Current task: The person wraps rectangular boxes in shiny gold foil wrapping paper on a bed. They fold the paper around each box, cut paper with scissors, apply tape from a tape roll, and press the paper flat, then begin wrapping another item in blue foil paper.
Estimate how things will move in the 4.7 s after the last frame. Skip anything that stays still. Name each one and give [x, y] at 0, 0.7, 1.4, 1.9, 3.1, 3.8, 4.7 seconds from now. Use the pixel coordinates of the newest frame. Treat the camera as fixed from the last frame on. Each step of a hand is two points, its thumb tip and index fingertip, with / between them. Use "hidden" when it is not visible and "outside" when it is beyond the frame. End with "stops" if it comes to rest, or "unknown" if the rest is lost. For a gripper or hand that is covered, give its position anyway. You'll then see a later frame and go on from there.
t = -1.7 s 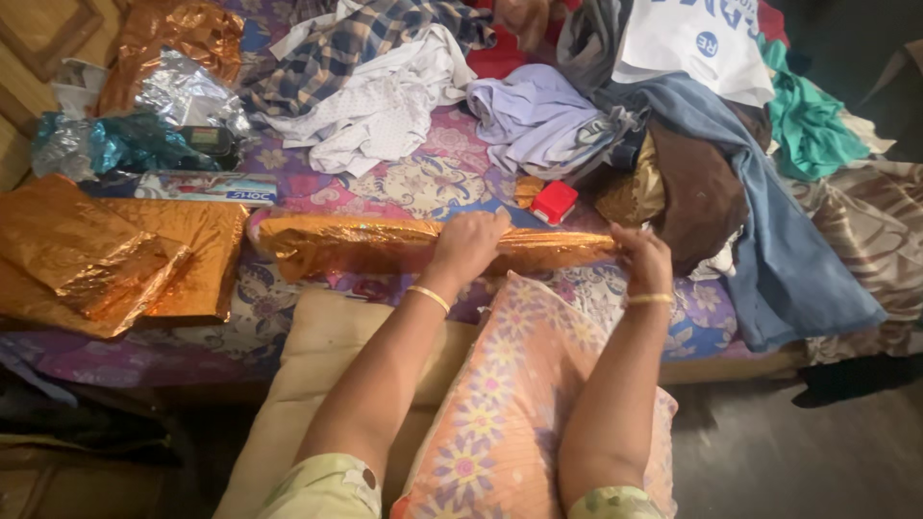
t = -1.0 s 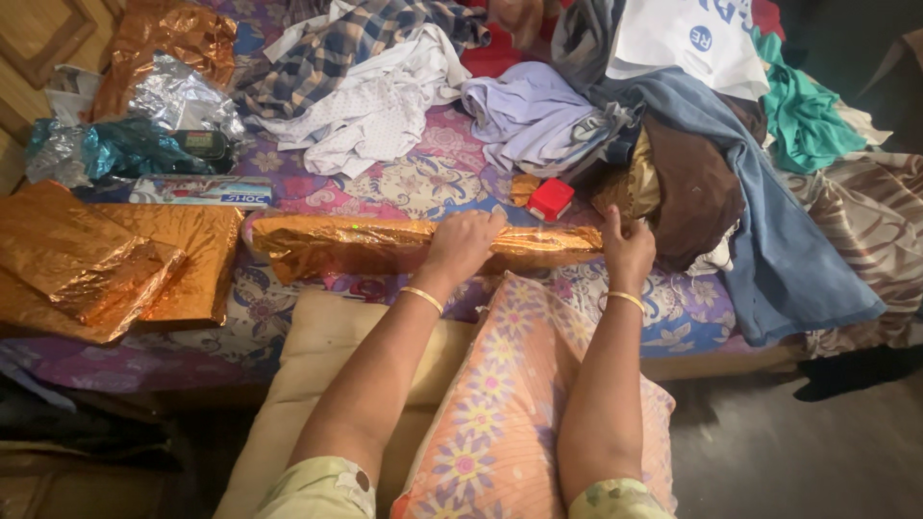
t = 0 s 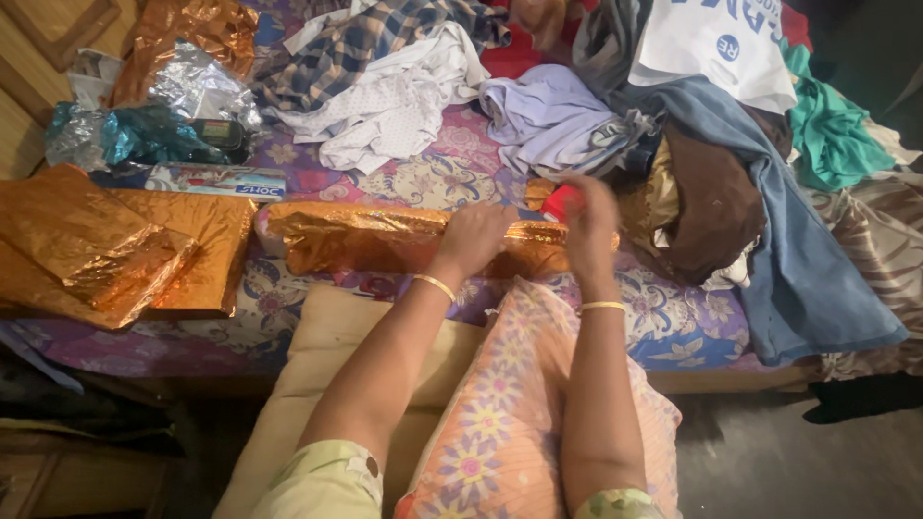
left hand: [503, 236]/[505, 224] [460, 232]/[445, 215] [432, 222]/[419, 201] [410, 216]/[396, 197] [364, 188]/[390, 179] [465, 226]/[458, 208] [475, 233]/[466, 215]
right hand: [570, 204]/[571, 186] [490, 226]/[493, 198] [482, 229]/[499, 208] [480, 218]/[498, 204] [472, 217]/[491, 205] [493, 226]/[501, 208] [516, 235]/[534, 217]

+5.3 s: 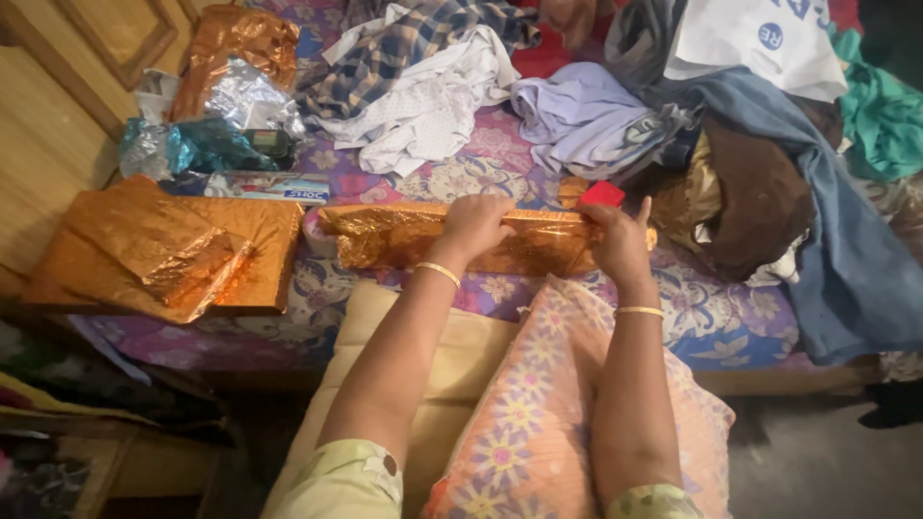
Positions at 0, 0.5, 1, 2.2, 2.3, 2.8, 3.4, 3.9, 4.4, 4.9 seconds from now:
long gold foil-wrapped box: [487, 239] [492, 237] [480, 233] [480, 237] [479, 239] [472, 231] [562, 116] [619, 280] [588, 295] [604, 316]
left hand: [514, 232]/[505, 216] [494, 214]/[502, 202] [422, 224]/[420, 176] [466, 223]/[475, 206] [467, 226]/[476, 207] [472, 220]/[470, 207] [545, 170]/[537, 146] [501, 216]/[505, 205] [493, 241]/[493, 238] [479, 267]/[477, 270]
right hand: [579, 240]/[578, 206] [516, 227]/[523, 208] [508, 221]/[518, 202] [535, 228]/[534, 206] [539, 225]/[539, 206] [587, 221]/[625, 174] [655, 166]/[643, 147] [685, 271]/[691, 274] [515, 235]/[512, 232] [488, 258]/[477, 249]

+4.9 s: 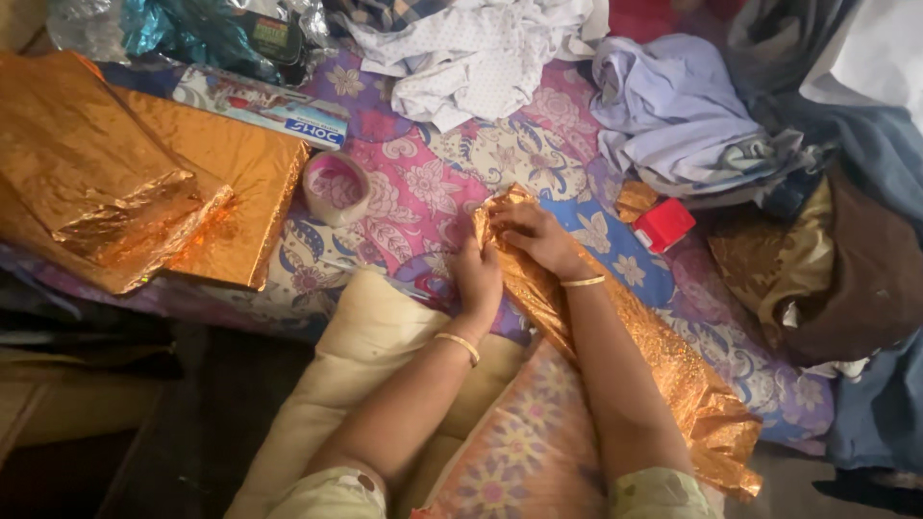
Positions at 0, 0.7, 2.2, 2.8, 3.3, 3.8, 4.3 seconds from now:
long gold foil-wrapped box: [613, 334] [616, 337] [613, 341] [616, 342] [622, 344] [631, 348] [639, 353]
left hand: [491, 243]/[487, 244] [516, 268]/[489, 226] [496, 235]/[472, 180] [491, 225]/[476, 219] [517, 254]/[524, 242] [533, 280]/[519, 224] [530, 330]/[529, 220]
right hand: [506, 238]/[495, 224] [501, 219]/[486, 201] [522, 229]/[506, 222] [512, 230]/[502, 229] [545, 219]/[536, 210] [526, 248]/[520, 235] [536, 259]/[585, 216]

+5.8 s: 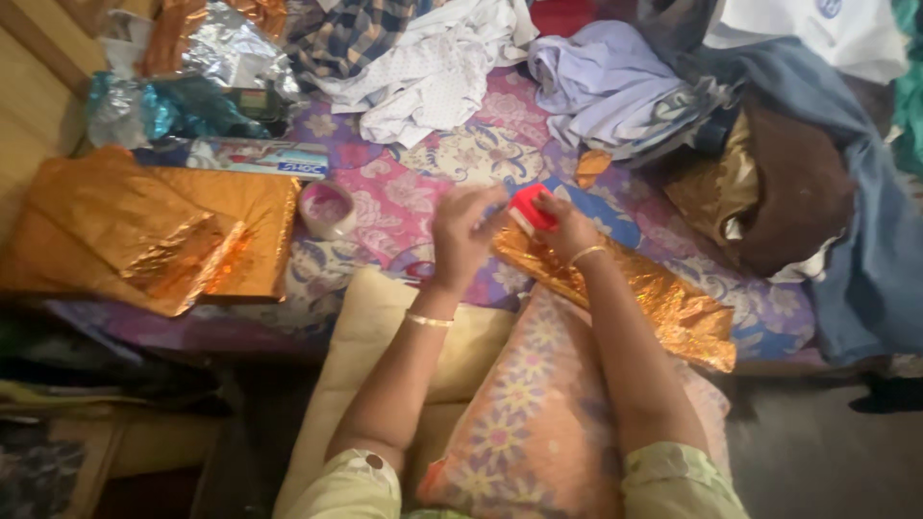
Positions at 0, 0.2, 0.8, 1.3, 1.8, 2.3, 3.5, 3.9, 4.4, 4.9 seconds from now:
roll of clear tape: [327, 211] [327, 211] [327, 211] [335, 199] [388, 187] [418, 175] [427, 198] stops
red-handled scissors: [412, 271] [412, 271] [412, 271] [412, 271] [412, 271] [412, 271] [412, 271] [434, 279] [429, 269] [425, 276]
left hand: [514, 205]/[505, 193] [434, 381]/[449, 345] outside [351, 214]/[330, 219] [380, 234]/[369, 232] [403, 232]/[387, 230] [421, 243]/[405, 241] [422, 242]/[405, 240] [416, 239]/[404, 239] [427, 226]/[419, 225]
right hand: [533, 235]/[532, 195] [530, 227]/[534, 194] [425, 263]/[415, 249] [366, 218]/[331, 194] [402, 221]/[387, 208] [420, 210]/[409, 199] [442, 205]/[432, 185] [460, 277]/[465, 264] [463, 267]/[455, 253] [459, 283]/[456, 244]

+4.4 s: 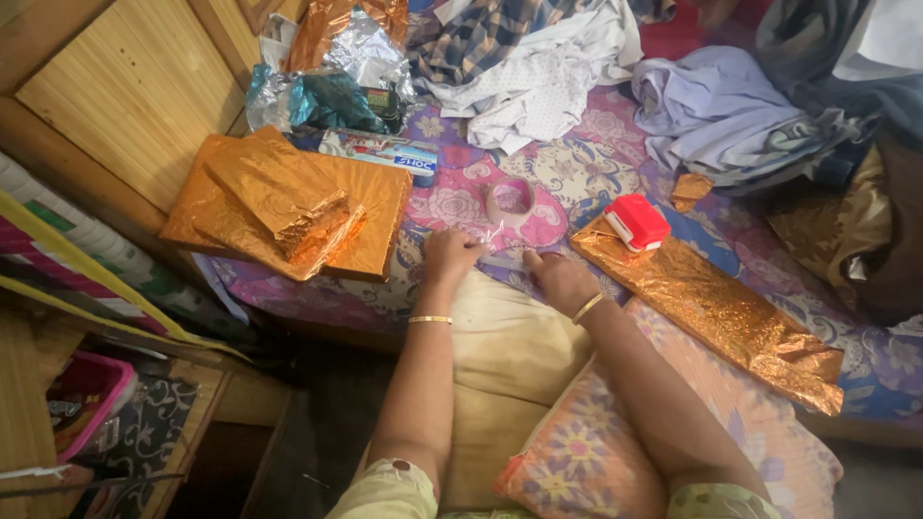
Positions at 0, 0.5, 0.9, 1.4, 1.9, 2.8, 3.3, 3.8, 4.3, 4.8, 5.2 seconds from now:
red-handled scissors: [522, 271] [528, 275] [532, 275] [507, 207] [492, 190] [512, 259] [487, 245] [487, 246] [487, 249] [490, 258] [489, 261]
left hand: [493, 244]/[480, 243] [506, 234]/[497, 231] [495, 203]/[495, 208] [480, 233]/[458, 230] [480, 245]/[464, 246] [465, 224]/[456, 230] [463, 219]/[450, 239] [456, 220]/[450, 236] [454, 222]/[447, 232] [464, 221]/[459, 224] [501, 231]/[499, 232]
right hand: [535, 277]/[528, 263] [533, 292]/[533, 254] [558, 288]/[539, 276] [512, 221]/[514, 197] [501, 206]/[497, 189] [520, 245]/[495, 291] [487, 232]/[472, 274] [484, 239]/[470, 270] [485, 245]/[472, 269] [484, 260]/[501, 254] [513, 224]/[507, 225]

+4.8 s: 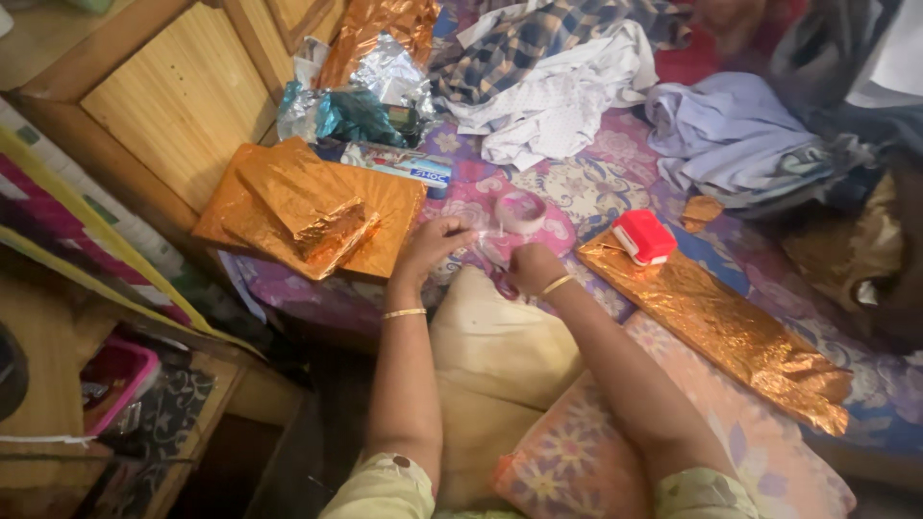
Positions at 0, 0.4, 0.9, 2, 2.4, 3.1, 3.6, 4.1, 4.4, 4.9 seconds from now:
small red and white box: [643, 236] [643, 236] [643, 236] [708, 251] [710, 261] stops
left hand: [477, 234]/[472, 237] [512, 245]/[511, 246] [525, 232]/[521, 231] [625, 296]/[610, 265] [624, 297]/[609, 269] [619, 296]/[606, 272] [633, 302]/[615, 254] [632, 305]/[611, 268] [631, 310]/[617, 277] [635, 306]/[609, 253]
right hand: [496, 273]/[513, 269] [525, 239]/[519, 239] [564, 228]/[564, 225] [696, 253]/[754, 232] [632, 253]/[635, 264] [611, 266]/[653, 261] [614, 266]/[662, 257] [630, 264]/[665, 253] [607, 257]/[656, 254] [625, 260]/[667, 248]

